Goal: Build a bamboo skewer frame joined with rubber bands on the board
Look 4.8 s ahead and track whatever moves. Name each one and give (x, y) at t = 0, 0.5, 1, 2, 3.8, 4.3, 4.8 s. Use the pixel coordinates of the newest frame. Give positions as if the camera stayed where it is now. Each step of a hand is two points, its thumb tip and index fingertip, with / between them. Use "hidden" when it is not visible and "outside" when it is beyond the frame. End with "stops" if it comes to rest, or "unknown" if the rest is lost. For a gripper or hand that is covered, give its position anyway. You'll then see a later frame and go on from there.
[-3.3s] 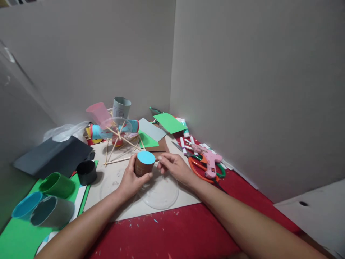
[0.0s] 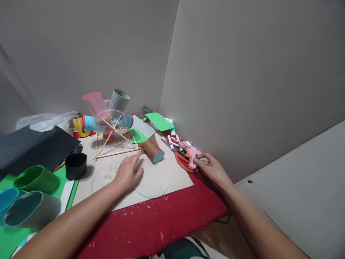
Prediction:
pink hot glue gun: (191, 153) (192, 154) (190, 149) (186, 139) hidden hidden (194, 132)
left hand: (141, 169)/(142, 154) (141, 169)/(143, 153) (142, 173)/(143, 157) (141, 172)/(142, 158) (145, 174)/(144, 158) (147, 175)/(145, 161) (142, 170)/(145, 158)

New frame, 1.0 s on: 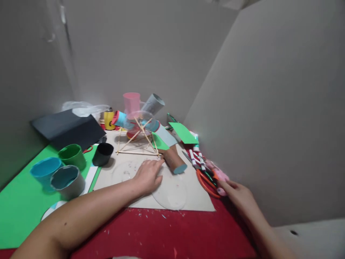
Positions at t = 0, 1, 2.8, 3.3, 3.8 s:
pink hot glue gun: (218, 168) (217, 155) hidden hidden (229, 150)

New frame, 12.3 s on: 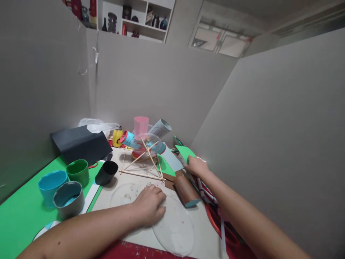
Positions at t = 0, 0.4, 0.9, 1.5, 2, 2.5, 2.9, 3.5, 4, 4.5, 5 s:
green paper sheet: (185, 153) (198, 148) (192, 175) (172, 192) (174, 194) (177, 195) stops
gray-blue paper sheet: (172, 159) (172, 159) (172, 159) (172, 159) (172, 159) (173, 150) (185, 147) (173, 158) (176, 154) (179, 150) (210, 138)
green paper sheet: (165, 167) (165, 167) (165, 167) (165, 167) (165, 167) (165, 167) (165, 167) (165, 167) (167, 162) (169, 157) (197, 135)
brown paper sheets: (172, 180) (172, 180) (172, 180) (172, 180) (172, 180) (172, 180) (172, 180) (172, 180) (178, 177) (183, 174) (204, 163)
left hand: (165, 210)/(164, 204) (164, 208)/(165, 203) (169, 189)/(166, 177) (163, 186)/(160, 183) (165, 188)/(163, 186) (167, 189)/(165, 190) (169, 190)/(166, 190) (168, 190)/(166, 191) (168, 190)/(166, 191) (168, 190)/(165, 190) (168, 187)/(166, 186)
right hand: (185, 164)/(188, 161) (208, 154)/(205, 156) (205, 175)/(202, 176) (193, 160)/(193, 159) (186, 157)/(186, 155) (171, 162)/(172, 158) (186, 152)/(183, 149) (176, 160)/(179, 161) unknown

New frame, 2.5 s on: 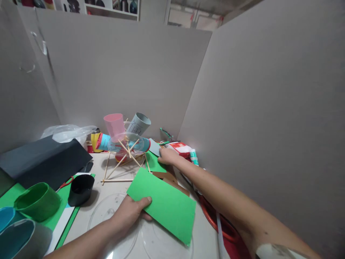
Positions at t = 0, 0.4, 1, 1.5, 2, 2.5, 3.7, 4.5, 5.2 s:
green paper sheet: (163, 204) (163, 206) (164, 203) (164, 202) (164, 203) (162, 206) (161, 236) (165, 245) (165, 252)
gray-blue paper sheet: (155, 148) (167, 143) (157, 158) (160, 154) (163, 149) (193, 130) (176, 169) (188, 163) (182, 170)
green paper sheet: (155, 163) (155, 163) (155, 163) (153, 160) (152, 157) (176, 129) (155, 166) (164, 163) (160, 171)
brown paper sheets: (167, 175) (167, 175) (167, 175) (168, 174) (169, 173) (188, 159) (165, 216) (171, 215) (171, 226)
left hand: (152, 197)/(152, 197) (154, 198)/(153, 197) (153, 198)/(153, 198) (154, 198)/(153, 197) (154, 198)/(152, 196) (153, 195)/(152, 192) (152, 196)/(154, 191) (159, 219)/(162, 198) (158, 209)/(161, 195)
right hand: (159, 159)/(160, 154) (172, 146)/(169, 143) (164, 157)/(167, 156) unknown

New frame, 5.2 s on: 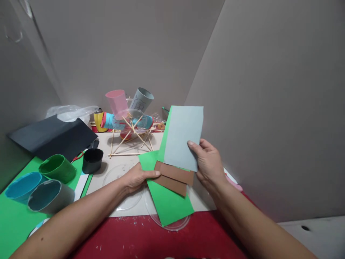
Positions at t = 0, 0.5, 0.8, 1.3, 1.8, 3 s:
green paper sheet: (167, 198) (166, 200) (165, 199) (157, 185) (146, 203) (150, 209)
gray-blue paper sheet: (184, 137) (203, 128) (197, 133) (192, 144) (170, 168) (175, 210)
green paper sheet: (165, 135) (179, 136) (177, 139) (172, 155) (156, 196) (153, 200)
brown paper sheets: (174, 178) (179, 177) (178, 178) (183, 200) (183, 239) (154, 167)
left hand: (161, 170)/(163, 162) (164, 176)/(166, 164) (163, 176)/(165, 164) (153, 160)/(160, 161) (158, 161)/(162, 160) (175, 191)/(177, 181)
right hand: (187, 143)/(189, 140) (204, 137)/(208, 136) (199, 140)/(202, 137) (194, 149)/(193, 142) (176, 167)/(175, 153) (178, 153)/(164, 153)

